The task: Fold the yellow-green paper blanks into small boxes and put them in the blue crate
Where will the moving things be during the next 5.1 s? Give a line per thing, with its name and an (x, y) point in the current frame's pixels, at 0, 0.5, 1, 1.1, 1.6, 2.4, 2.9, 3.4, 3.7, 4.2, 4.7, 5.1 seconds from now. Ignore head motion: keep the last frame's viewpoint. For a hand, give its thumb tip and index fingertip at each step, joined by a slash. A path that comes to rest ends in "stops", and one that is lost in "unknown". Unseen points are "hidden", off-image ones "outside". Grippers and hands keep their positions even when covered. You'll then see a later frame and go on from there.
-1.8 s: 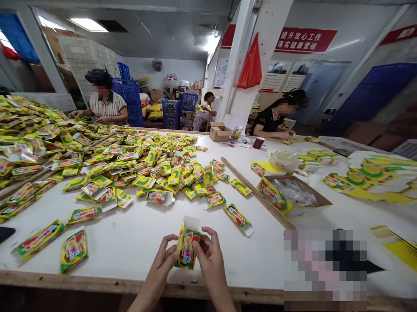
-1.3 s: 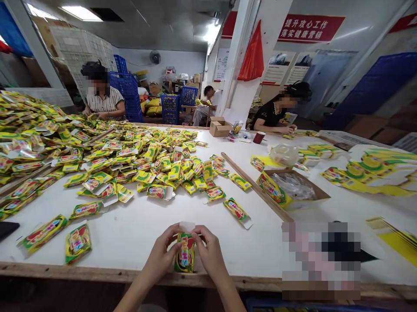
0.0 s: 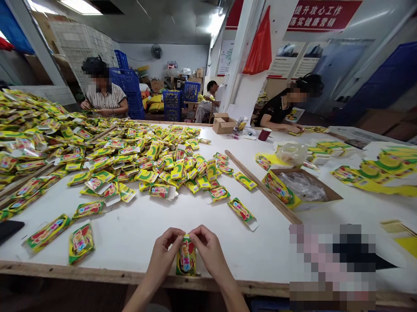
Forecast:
yellow-green paper box: (187, 256) (254, 283) hidden hidden hidden hidden hidden hidden hidden hidden hidden hidden
yellow-green paper box: (162, 192) (162, 192) (181, 227) (190, 253) (191, 257) (191, 259) (196, 261) hidden hidden hidden hidden hidden
yellow-green paper box: hidden hidden hidden hidden (229, 217) (229, 217) (229, 217) (235, 213) (224, 238) (201, 255) (195, 259) (194, 257)
left hand: (184, 235)/(186, 235) (171, 207)/(174, 195) (176, 219)/(176, 207) (186, 240)/(188, 233) (189, 241)/(192, 234) (191, 240)/(193, 240) (192, 249)/(192, 232) (233, 225)/(230, 206) (216, 234)/(219, 230) (200, 249)/(198, 235) (195, 242)/(197, 239) (195, 237)/(195, 236)
right hand: (190, 232)/(191, 239) (252, 265)/(252, 271) (215, 253)/(213, 249) (201, 247)/(199, 240) (199, 239)/(194, 236) (197, 239)/(195, 242) (205, 248)/(202, 243) (284, 293)/(281, 290) (235, 244)/(237, 236) (208, 249)/(208, 237) (202, 242)/(199, 239) (200, 235)/(198, 238)

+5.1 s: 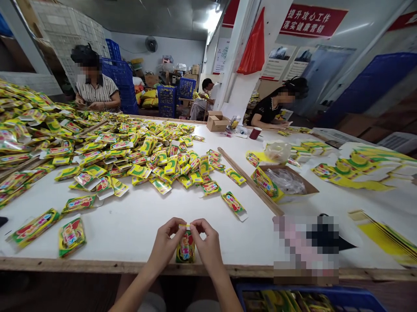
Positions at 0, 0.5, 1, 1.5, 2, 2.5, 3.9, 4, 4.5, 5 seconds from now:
yellow-green paper box: (72, 236) (72, 236) (102, 223) (184, 242) (181, 245) (181, 246) hidden hidden hidden hidden
yellow-green paper box: hidden hidden hidden hidden hidden (152, 200) (167, 213) (172, 227) (188, 246) (192, 248)
left hand: (187, 227)/(187, 227) (179, 235)/(182, 226) (111, 222)/(95, 212) (178, 244)/(176, 225) (180, 233)/(183, 227) (181, 230)/(183, 228) (169, 216)/(171, 202) (175, 221)/(175, 209) (186, 237)/(192, 234) (189, 235)/(193, 231)
right hand: (192, 225)/(190, 229) (200, 231)/(197, 234) (243, 263)/(243, 260) (191, 237)/(196, 227) (190, 228)/(189, 223) (187, 228)/(186, 229) (244, 261)/(243, 264) (213, 249)/(212, 248) (194, 242)/(194, 230) (201, 232)/(198, 227)

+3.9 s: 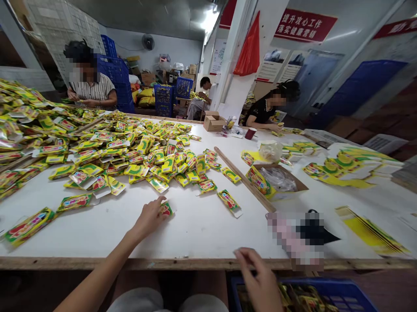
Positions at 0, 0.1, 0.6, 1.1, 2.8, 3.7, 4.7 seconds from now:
yellow-green paper box: (165, 210) (170, 223) (185, 241) (189, 242) hidden hidden hidden
yellow-green paper box: hidden hidden hidden hidden (134, 182) (176, 237) (170, 242)
left hand: (166, 213)/(168, 200) (172, 218)/(172, 206) (183, 233)/(189, 230) (186, 230)/(190, 227) (143, 189)/(143, 179) (173, 226)/(172, 219) (170, 228)/(172, 226)
right hand: (238, 254)/(237, 257) (209, 243)/(208, 243) (191, 237)/(191, 226) (198, 228)/(194, 223) unknown

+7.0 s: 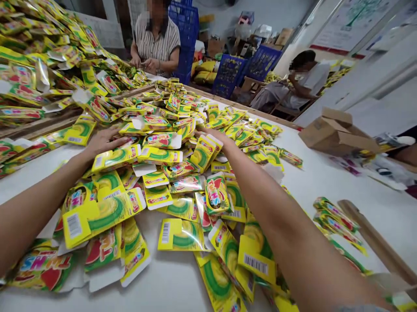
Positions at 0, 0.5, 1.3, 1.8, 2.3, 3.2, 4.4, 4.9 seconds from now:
heap of yellow-green paper blanks: (166, 191) (187, 258) outside hidden hidden hidden hidden hidden

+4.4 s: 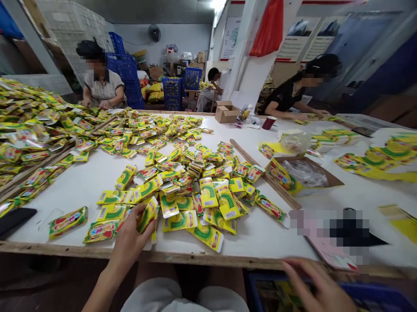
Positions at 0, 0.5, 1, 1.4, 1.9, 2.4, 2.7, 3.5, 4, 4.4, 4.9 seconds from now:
yellow-green paper box: (147, 215) (187, 239) (176, 235) (175, 235) (175, 235) (194, 244) hidden hidden hidden hidden hidden
yellow-green paper box: (180, 221) (180, 221) (180, 221) (180, 221) (180, 221) (180, 221) (183, 219) (182, 236) (180, 236) stops
left hand: (153, 219)/(148, 206) (181, 238)/(179, 225) (168, 231)/(166, 217) (171, 227)/(172, 224) (175, 220)/(175, 219) (173, 226)/(175, 217) (181, 227)/(186, 216) (175, 233)/(177, 222) (173, 231)/(177, 221) (178, 226)/(179, 223) (176, 231)/(180, 227)

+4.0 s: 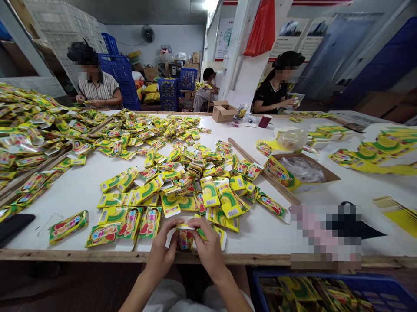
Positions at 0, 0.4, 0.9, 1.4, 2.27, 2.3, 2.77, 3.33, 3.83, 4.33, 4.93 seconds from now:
yellow-green paper box: (185, 238) (185, 239) (186, 242) outside hidden hidden hidden hidden hidden hidden hidden
yellow-green paper box: (216, 237) (216, 237) (216, 237) (212, 235) (194, 235) (194, 235) (192, 239) (191, 240) (219, 248) hidden hidden
yellow-green paper box: (170, 205) (170, 205) (170, 205) (170, 205) (170, 205) (170, 205) (170, 205) (170, 205) (170, 205) (177, 208) (193, 236)
left hand: (177, 233)/(182, 223) (182, 228)/(183, 224) (181, 233)/(184, 229) (204, 240)/(213, 226) (186, 232)/(188, 219) (186, 232)/(188, 220) (185, 231)/(189, 223) (187, 228)/(189, 225) (178, 229)/(184, 220) (171, 209)/(169, 201) (187, 227)/(188, 221)
right hand: (192, 228)/(189, 225) (189, 226)/(187, 227) (191, 232)/(188, 233) (331, 277)/(330, 278) (202, 228)/(200, 224) (200, 228)/(198, 225) (197, 228)/(193, 224) (195, 225)/(192, 226) (230, 239)/(223, 237) (289, 270)/(284, 261) (202, 224)/(198, 226)

